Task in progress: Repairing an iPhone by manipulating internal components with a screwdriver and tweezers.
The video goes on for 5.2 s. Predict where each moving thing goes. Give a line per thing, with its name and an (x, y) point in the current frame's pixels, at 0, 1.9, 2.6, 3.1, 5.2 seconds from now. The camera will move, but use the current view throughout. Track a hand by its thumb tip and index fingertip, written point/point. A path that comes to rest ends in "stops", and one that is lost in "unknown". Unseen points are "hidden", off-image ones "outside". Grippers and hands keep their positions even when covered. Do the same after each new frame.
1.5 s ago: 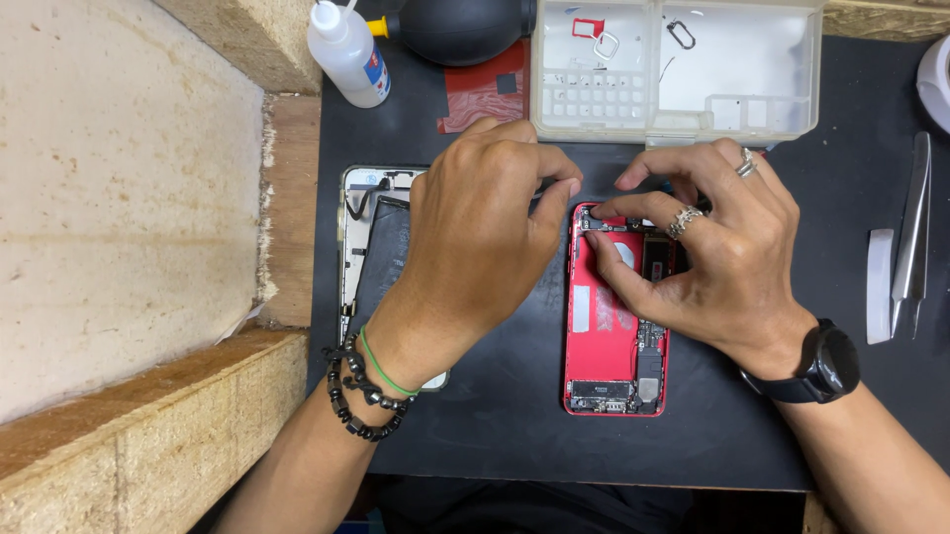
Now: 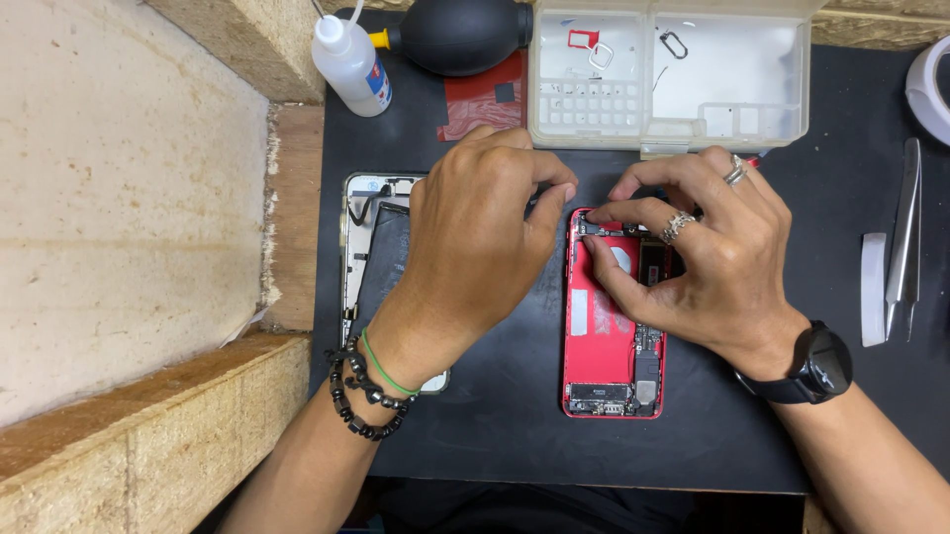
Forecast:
left hand: (562, 184)/(567, 197) (561, 171)/(524, 205) (595, 227)/(569, 240) (564, 218)/(552, 242) (536, 212)/(525, 246)
right hand: (592, 221)/(603, 214) (728, 445)/(705, 404) (795, 190)/(816, 199) (792, 204)/(822, 220) unknown

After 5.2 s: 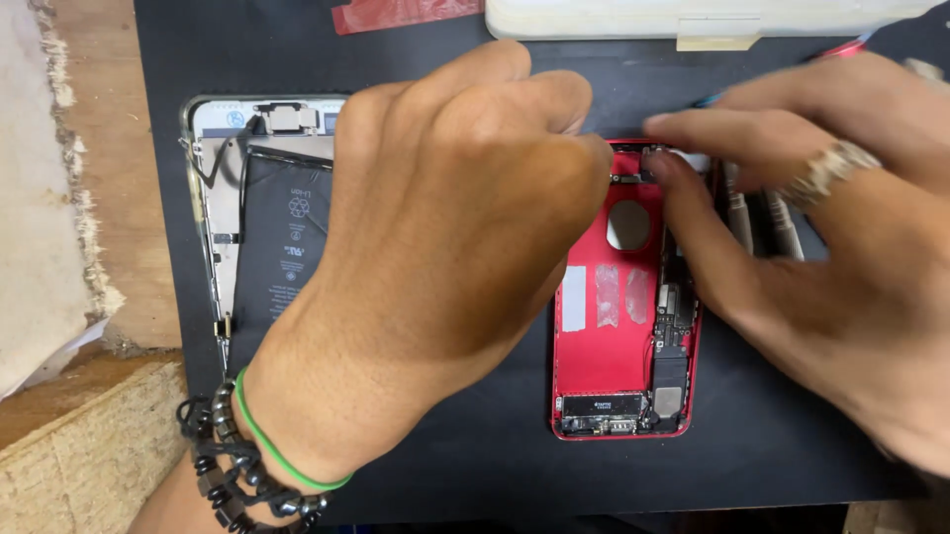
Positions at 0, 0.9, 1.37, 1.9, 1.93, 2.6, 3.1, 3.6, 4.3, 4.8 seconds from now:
left hand: (508, 163)/(495, 217) (536, 169)/(524, 212) (538, 162)/(523, 215) (517, 159)/(523, 204) (518, 158)/(523, 203) (539, 152)/(540, 208) (543, 145)/(531, 198) (548, 146)/(525, 202) (527, 156)/(514, 197) (559, 160)/(526, 194)

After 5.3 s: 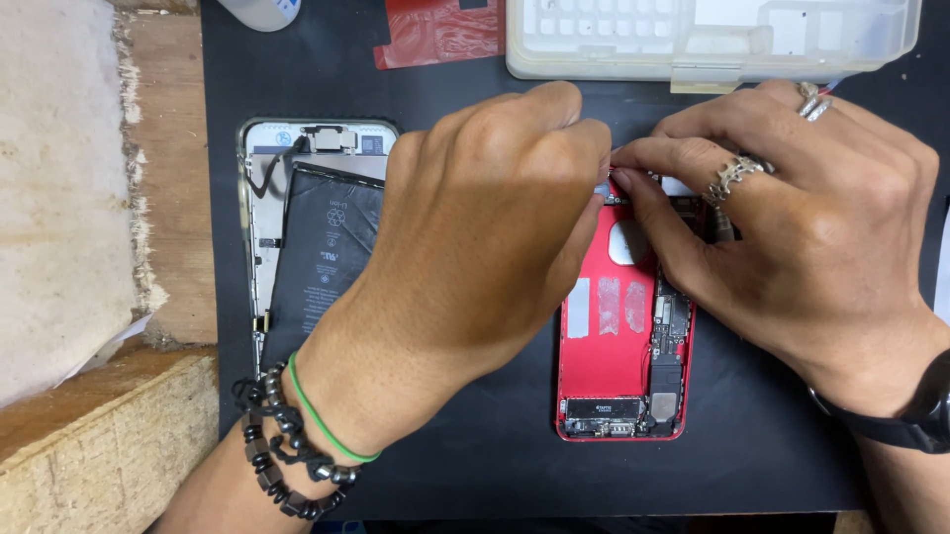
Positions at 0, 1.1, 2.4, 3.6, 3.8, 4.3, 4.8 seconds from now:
left hand: (554, 179)/(538, 206) (564, 172)/(548, 205) (534, 190)/(536, 247) (532, 203)/(543, 214) (555, 219)/(543, 229) (526, 153)/(510, 151) (568, 49)/(507, 128)
right hand: (624, 134)/(632, 161) (618, 139)/(632, 160) (635, 136)/(634, 159) (690, 186)/(705, 170) (640, 204)/(648, 191) (731, 178)/(732, 188) (831, 193)/(861, 143)

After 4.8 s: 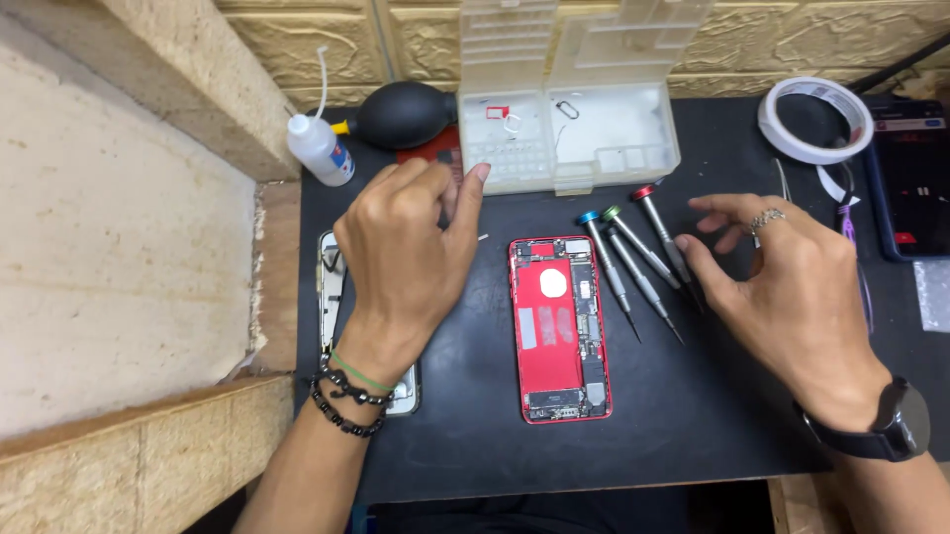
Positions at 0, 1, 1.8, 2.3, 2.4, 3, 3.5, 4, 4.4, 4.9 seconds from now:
red-capped precision screwdriver: (667, 243) (667, 243) (712, 180) (702, 177) (699, 179) (706, 176) (741, 172) (734, 179) (711, 192) (706, 119)
left hand: (475, 168)/(445, 214) (453, 180)/(443, 220) (451, 182)/(441, 223) (444, 185)/(437, 223) (443, 186)/(436, 224) (451, 185)/(439, 225) (454, 183)/(444, 227) (457, 186)/(446, 226) (456, 186)/(446, 225) (479, 198)/(457, 222)
right hand: (692, 238)/(697, 203) (662, 239)/(666, 187) (719, 181)/(740, 117) (707, 182)/(748, 151) (698, 187)/(745, 153) (696, 191)/(753, 150) (719, 183)/(804, 145) (709, 191)/(791, 158) (693, 204)/(758, 178) (683, 144)/(800, 73)

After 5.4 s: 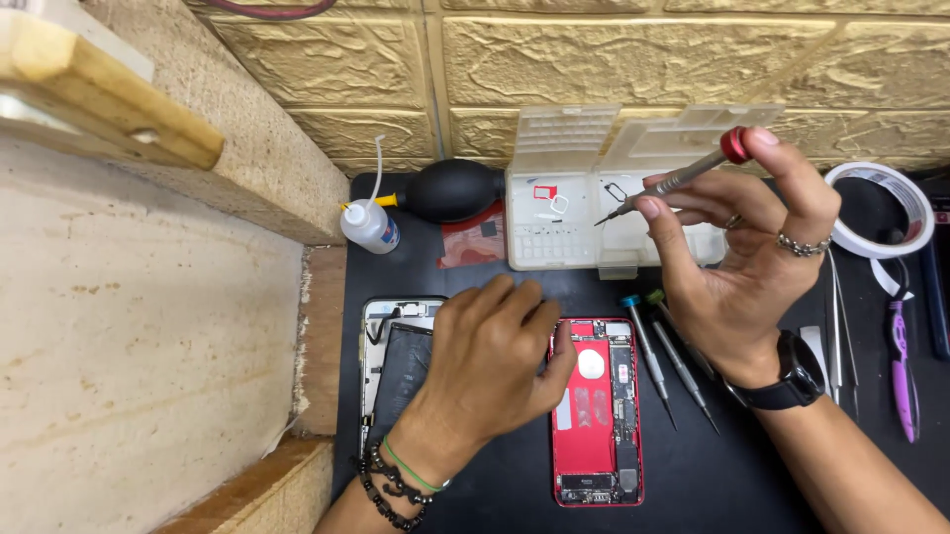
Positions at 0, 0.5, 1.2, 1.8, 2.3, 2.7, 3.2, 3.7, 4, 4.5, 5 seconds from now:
red-capped precision screwdriver: (672, 181) (652, 184) (627, 191) (627, 192) (555, 195) (571, 194) (632, 199) stops
right hand: (644, 199)/(762, 148) (630, 198)/(734, 149) (610, 206)/(700, 157) (609, 207)/(699, 161) (542, 210)/(614, 163) (556, 207)/(632, 160) (613, 207)/(699, 165) (610, 207)/(695, 169) stops

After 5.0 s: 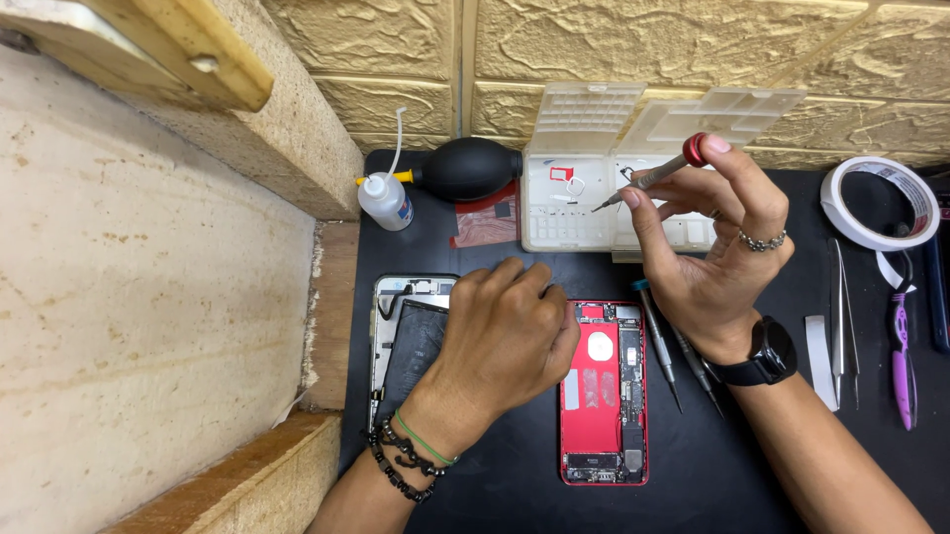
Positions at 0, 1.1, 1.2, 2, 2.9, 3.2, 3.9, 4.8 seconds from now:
red iPhone housing: (603, 390) (603, 390) (603, 390) (603, 390) (603, 390) (603, 390) (607, 389) (630, 394)
red-capped precision screwdriver: (652, 179) (744, 261) (743, 271) (699, 321) (703, 308) (703, 306) (686, 311) (694, 305)
left hand: (563, 298)/(538, 326) (562, 355)/(543, 356) (561, 359)/(542, 360) (560, 364)/(540, 363) (556, 364)/(540, 364) (602, 416)/(549, 372) (576, 516)/(575, 338) (622, 529)/(577, 345)
right hand: (628, 187)/(717, 151) (722, 261)/(840, 226) (718, 272)/(838, 241) (659, 309)/(771, 324) (665, 303)/(693, 330) (665, 301)/(694, 329) (655, 300)/(757, 308) (663, 297)/(771, 297)

